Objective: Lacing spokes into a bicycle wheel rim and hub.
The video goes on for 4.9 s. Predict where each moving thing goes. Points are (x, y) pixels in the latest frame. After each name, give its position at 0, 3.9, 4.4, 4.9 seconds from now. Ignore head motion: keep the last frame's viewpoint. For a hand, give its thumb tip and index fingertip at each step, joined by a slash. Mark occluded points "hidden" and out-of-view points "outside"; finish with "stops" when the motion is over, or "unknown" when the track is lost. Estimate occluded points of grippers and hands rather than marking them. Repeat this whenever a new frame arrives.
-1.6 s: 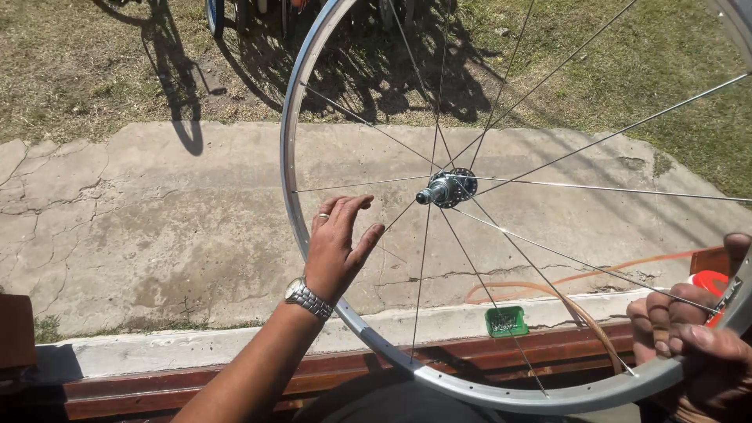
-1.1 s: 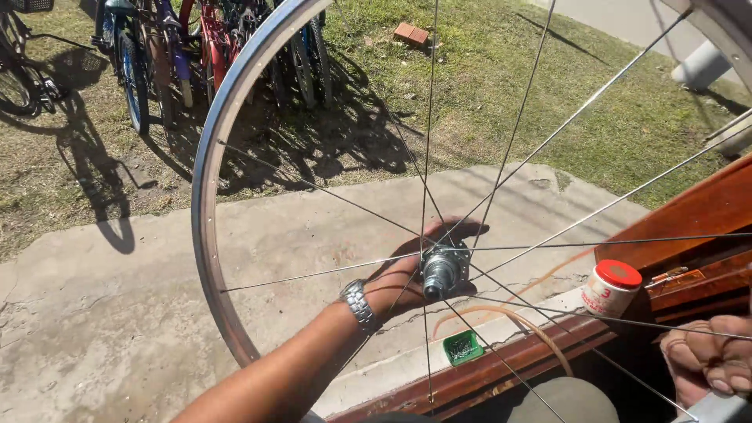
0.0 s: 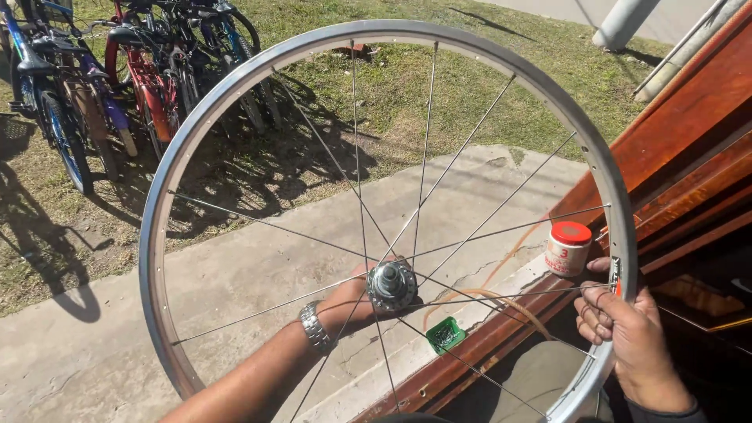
silver bicycle wheel with hub and spokes: (391, 268) hidden (428, 166) (527, 140)
right hand: (590, 296)/(590, 263) outside outside (638, 316)/(630, 304)

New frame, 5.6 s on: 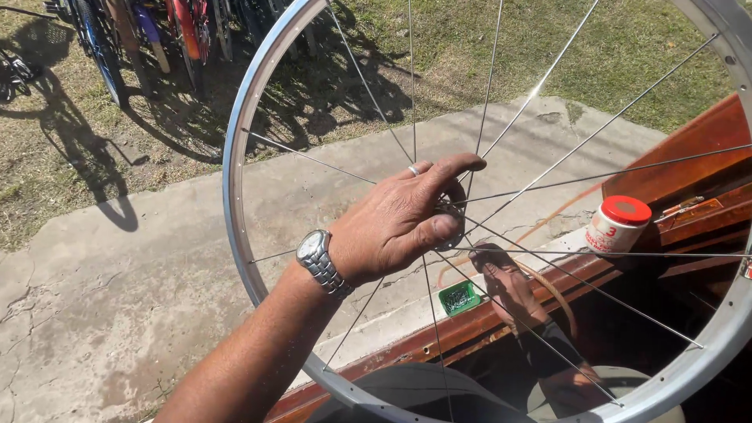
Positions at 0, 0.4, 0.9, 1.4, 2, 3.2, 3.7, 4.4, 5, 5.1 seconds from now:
silver bicycle wheel with hub and spokes: (464, 206) (473, 213) (462, 213) (462, 216) (466, 220) (374, 209) (372, 217) (361, 218) (359, 214) (356, 212)
thin steel spoke: (468, 241) (476, 241) hidden hidden (444, 180) (304, 171) (313, 170) (439, 210) (413, 215) (412, 211)
left hand: (449, 219)/(475, 163) (470, 226)/(486, 181) (465, 219)/(475, 203) (459, 216)/(470, 207) (461, 233)/(460, 211) (331, 179)/(344, 182) (325, 178)/(332, 176) (465, 220)/(493, 211) (451, 237)/(481, 216) (454, 233)/(482, 209)
right hand: (485, 263)/(476, 252) (484, 267)/(475, 253) (489, 277)/(473, 255) (487, 263)/(475, 244) (464, 237)/(458, 211) (506, 167)/(499, 146) (505, 186)/(497, 168) (504, 191)/(503, 166) (511, 193)/(508, 181) (510, 195)/(508, 180)

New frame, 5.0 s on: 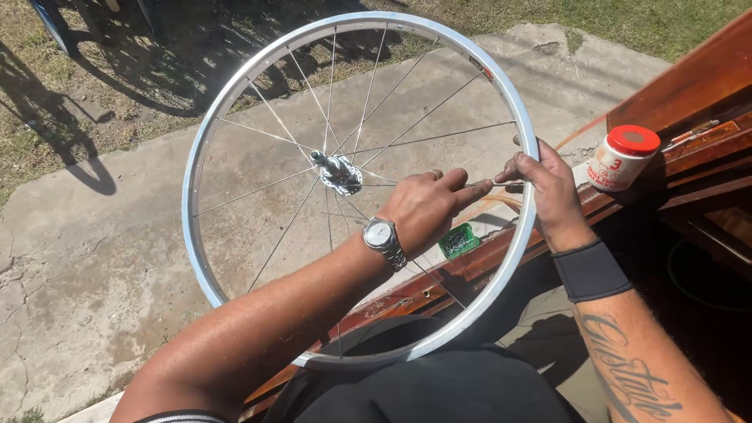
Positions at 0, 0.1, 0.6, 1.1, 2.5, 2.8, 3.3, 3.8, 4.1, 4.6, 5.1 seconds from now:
silver bicycle wheel with hub and spokes: (350, 182) (346, 181) (342, 180) (345, 184) (365, 177) (343, 195) (305, 244) (317, 268) (330, 261) (345, 262) (350, 262)
thin steel spoke: (411, 183) (410, 179) (409, 166) (423, 165) (461, 198) (435, 194) (381, 215) (400, 240) (394, 242) (398, 244) (400, 248)
left hand: (454, 207)/(488, 182) (457, 202)/(490, 175) (469, 180)/(498, 157) (480, 175)/(501, 157) (458, 262)/(459, 257) (446, 254)/(428, 250) (408, 252)/(405, 249) (401, 267)/(402, 268) (404, 263)/(410, 264) stops
right hand: (520, 154)/(515, 140) (519, 157)/(515, 140) (531, 155)/(523, 134) (535, 163)/(531, 140) (549, 198)/(552, 153) (508, 186)/(509, 158) (431, 194)/(426, 180) (416, 226)/(423, 220) (444, 211)/(439, 211) (442, 236)/(441, 229) (446, 232)/(443, 229)

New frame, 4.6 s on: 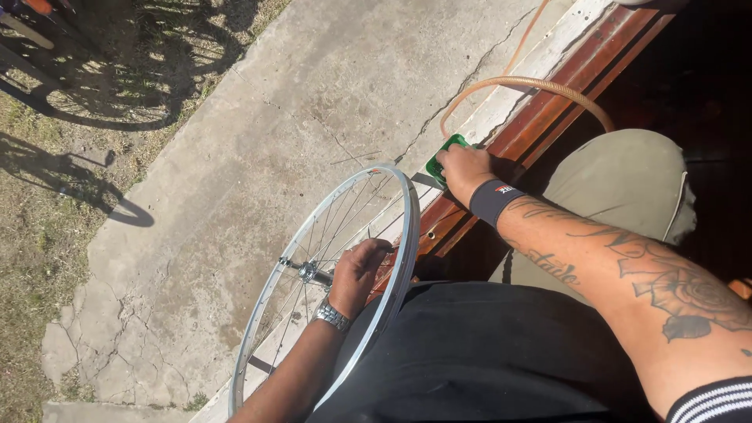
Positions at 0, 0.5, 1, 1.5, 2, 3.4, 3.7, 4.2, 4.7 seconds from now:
silver bicycle wheel with hub and spokes: (320, 284) (324, 281) (323, 283) (310, 287) (306, 288) (316, 271) (319, 264) (325, 262) (335, 254)
thin steel spoke: (369, 236) (374, 237) (370, 238) (358, 239) (354, 237) hidden hidden hidden hidden
small metal spoke nipple: hidden hidden hidden hidden (438, 156) (384, 206) (386, 208) (394, 206) (399, 208)
left hand: (384, 251)/(392, 249) (387, 256)/(395, 253) (385, 255)/(394, 252) (382, 250)/(389, 247) (382, 250)/(388, 249) (372, 245)/(380, 242) (370, 243)/(376, 242) (368, 243)/(376, 240) (373, 248)/(383, 238)
right hand: (443, 169)/(440, 160) (443, 165)/(440, 162) (444, 165)/(438, 166) (442, 172)/(441, 165) (437, 154)/(437, 151) (386, 210)/(379, 200) (390, 208)/(386, 207) (397, 205)/(394, 202) (399, 208)/(397, 207)

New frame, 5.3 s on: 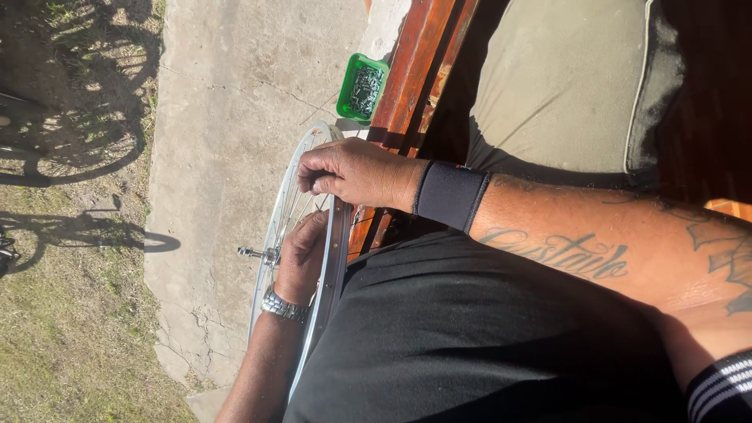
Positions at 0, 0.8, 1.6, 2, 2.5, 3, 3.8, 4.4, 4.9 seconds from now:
silver bicycle wheel with hub and spokes: (291, 258) (296, 256) (285, 264) (282, 267) (274, 266) (272, 268) stops
left hand: (327, 225)/(337, 212) (326, 223)/(335, 210) (328, 219)/(334, 204) (333, 219)/(337, 203) (329, 212)/(335, 198) (329, 209)/(334, 195) (326, 206)/(332, 196) stops
right hand: (313, 185)/(306, 190) (317, 183)/(308, 186) (341, 195)/(337, 191) (341, 196)/(324, 176) (340, 193)/(325, 169) (337, 191)/(327, 170) (332, 197)/(323, 185) (329, 190)/(329, 177) (327, 191)/(329, 179)

